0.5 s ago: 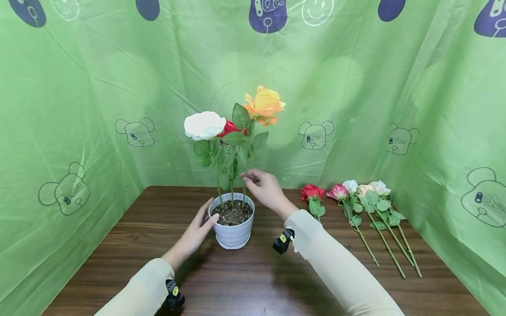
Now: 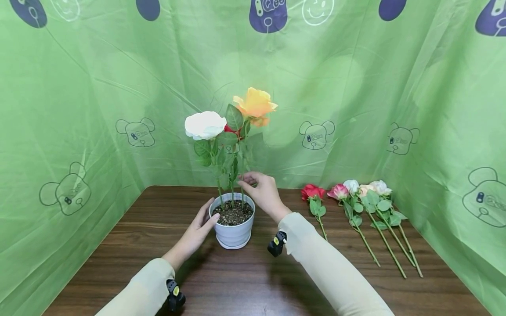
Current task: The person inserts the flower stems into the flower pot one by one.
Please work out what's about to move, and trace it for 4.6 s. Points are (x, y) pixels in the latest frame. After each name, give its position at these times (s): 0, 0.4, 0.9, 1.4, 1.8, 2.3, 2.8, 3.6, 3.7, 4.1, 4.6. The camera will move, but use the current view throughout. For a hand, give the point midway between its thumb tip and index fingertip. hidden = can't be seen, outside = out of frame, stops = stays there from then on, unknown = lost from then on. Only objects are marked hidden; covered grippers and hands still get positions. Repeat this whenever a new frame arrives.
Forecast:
orange rose: (246, 142) (245, 143) (233, 145) (234, 147) (237, 147) (237, 148) (238, 152) (242, 152) (239, 152) (241, 153) (246, 153)
right hand: (237, 181) (239, 184) (235, 184) (235, 187) (236, 189) (237, 190) (235, 192) stops

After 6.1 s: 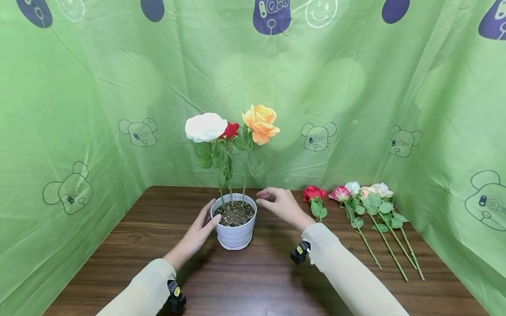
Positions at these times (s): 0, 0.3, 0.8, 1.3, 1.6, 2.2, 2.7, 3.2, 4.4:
large red rose: (320, 217) (320, 217) (320, 217) (320, 217) (320, 217) (320, 217) (320, 221) (319, 219) (320, 187)
right hand: (255, 199) (267, 205) (293, 217) (316, 230) (322, 238) (325, 243) (325, 247) (325, 248) (318, 220)

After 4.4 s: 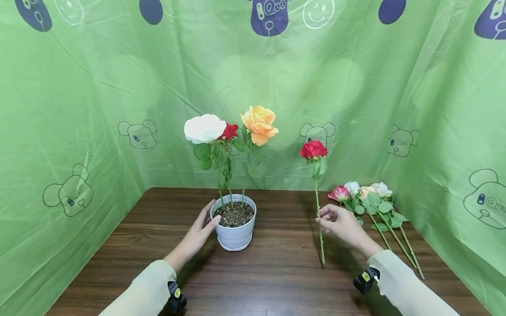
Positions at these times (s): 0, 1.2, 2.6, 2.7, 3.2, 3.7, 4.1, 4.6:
large red rose: (316, 186) (298, 144) (246, 142) (244, 143) (240, 145) (240, 147) (235, 150) (234, 153)
right hand: (317, 220) (290, 189) (239, 185) (237, 185) (236, 184) (232, 186) (230, 192) (230, 195)

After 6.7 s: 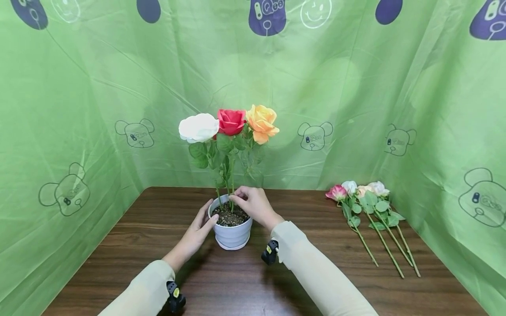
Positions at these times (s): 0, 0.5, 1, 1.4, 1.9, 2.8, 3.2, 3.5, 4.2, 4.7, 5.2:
right hand: (229, 199) (229, 198) (230, 196) (234, 196) (249, 199) (296, 209) (318, 216) (331, 219) (354, 229) (360, 236) (359, 236)

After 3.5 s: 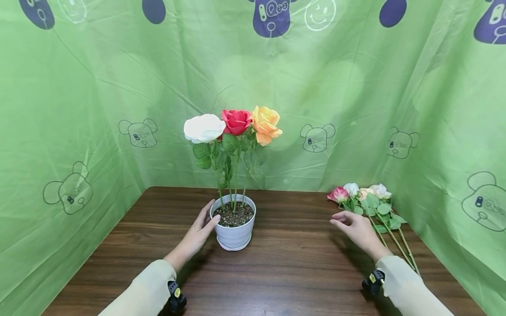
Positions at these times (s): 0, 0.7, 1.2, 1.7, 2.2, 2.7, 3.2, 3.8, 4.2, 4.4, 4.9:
pink rose: (348, 207) (348, 207) (348, 207) (352, 220) (351, 214) (349, 203) (347, 191) (339, 177) (329, 169) (316, 162) (281, 157)
right hand: (333, 221) (356, 231) (362, 238) (361, 238) (357, 232) (351, 223) (344, 215) (329, 206) (316, 198) (304, 194) (272, 192)

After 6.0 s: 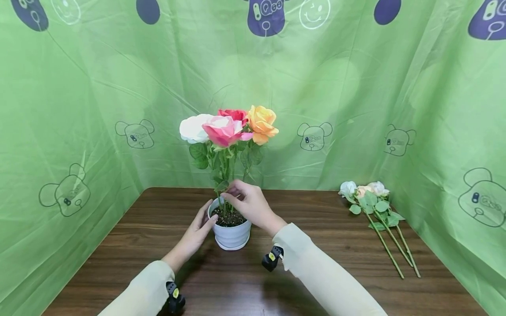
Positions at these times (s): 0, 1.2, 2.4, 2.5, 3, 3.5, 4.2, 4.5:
pink rose: (225, 163) (217, 173) (220, 175) (220, 175) (216, 178) stops
right hand: (222, 196) (215, 201) (217, 206) (217, 206) (216, 207) (215, 207) (217, 206) (222, 205)

